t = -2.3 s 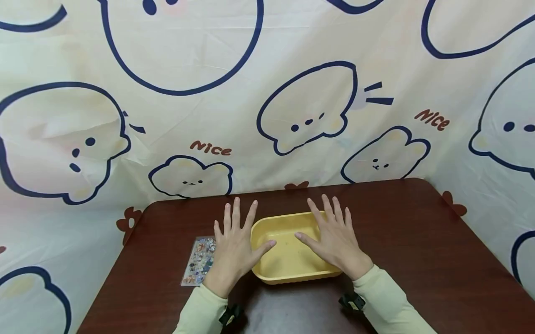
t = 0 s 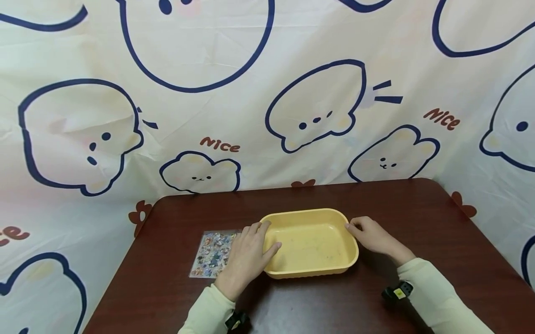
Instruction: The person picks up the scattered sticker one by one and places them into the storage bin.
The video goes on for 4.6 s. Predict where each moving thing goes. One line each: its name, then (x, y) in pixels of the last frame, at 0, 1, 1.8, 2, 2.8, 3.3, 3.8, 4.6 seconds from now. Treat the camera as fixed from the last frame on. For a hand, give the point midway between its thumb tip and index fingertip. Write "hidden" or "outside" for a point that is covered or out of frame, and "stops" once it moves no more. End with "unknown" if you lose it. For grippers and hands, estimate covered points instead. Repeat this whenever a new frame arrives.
left hand: (269, 232) (259, 230) (226, 228) (219, 228) (197, 236) (196, 247) (195, 254) (197, 258)

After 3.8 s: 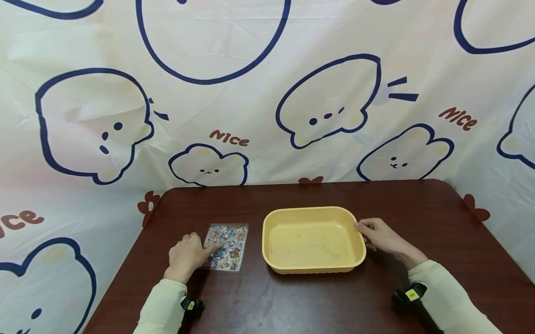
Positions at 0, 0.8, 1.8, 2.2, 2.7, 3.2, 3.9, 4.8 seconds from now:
clear cartoon sticker sheet: (224, 247) (223, 247) (217, 248) (216, 244) (220, 237) (224, 231) (227, 223) (238, 217)
left hand: (202, 246) (203, 250) (196, 242) (198, 237) (199, 232) (201, 226) (202, 219) (214, 215)

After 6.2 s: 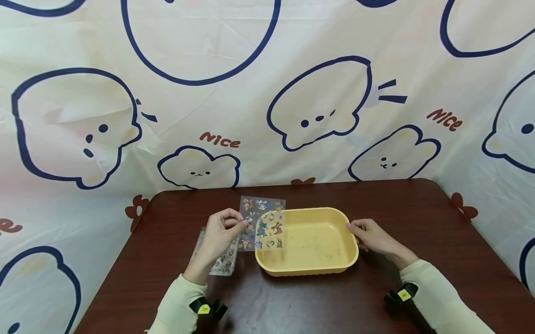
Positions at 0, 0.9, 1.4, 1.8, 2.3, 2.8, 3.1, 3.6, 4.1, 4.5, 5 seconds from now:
clear cartoon sticker sheet: (262, 224) (273, 233) (277, 235) (280, 241) (281, 245) (281, 245) (282, 246) (304, 251) stops
left hand: (240, 223) (255, 230) (260, 234) (262, 236) (264, 238) (262, 235) (262, 234) (260, 234) (255, 233) (245, 230) (234, 229)

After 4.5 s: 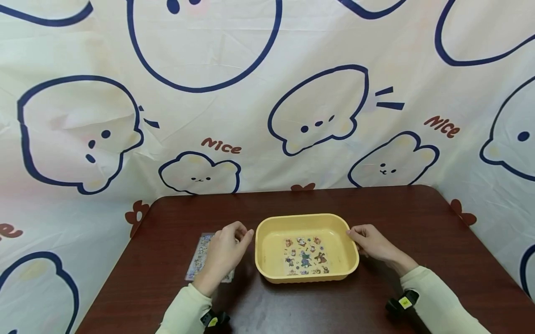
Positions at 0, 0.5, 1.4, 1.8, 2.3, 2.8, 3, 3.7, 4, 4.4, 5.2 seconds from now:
clear cartoon sticker sheet: (202, 256) (202, 256) (202, 256) (202, 256) (202, 256) (202, 256) (202, 256) (215, 258) stops
left hand: (245, 235) (235, 234) (217, 234) (209, 239) (202, 244) (197, 248) (197, 252) (197, 261) (196, 259) (194, 256) (189, 254)

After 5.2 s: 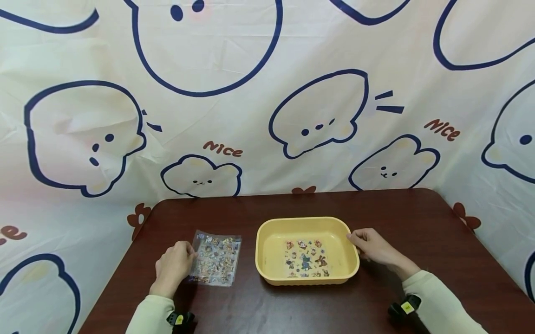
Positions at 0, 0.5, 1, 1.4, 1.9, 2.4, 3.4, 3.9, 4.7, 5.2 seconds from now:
clear cartoon sticker sheet: (215, 257) (213, 253) (211, 246) (212, 241) (216, 234) (220, 232) (236, 225) (247, 226) (258, 230) (265, 235)
left hand: (190, 256) (190, 251) (190, 246) (190, 242) (194, 237) (197, 235) (214, 229) (225, 230) (238, 235) (246, 238)

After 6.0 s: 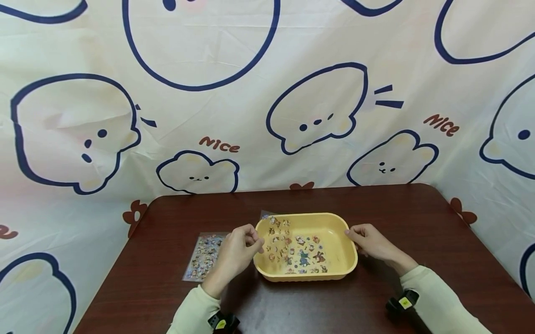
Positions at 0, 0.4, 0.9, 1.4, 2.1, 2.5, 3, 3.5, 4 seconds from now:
clear cartoon sticker sheet: (274, 239) (278, 242) (280, 244) (282, 246) (285, 249) (285, 250) (308, 253) stops

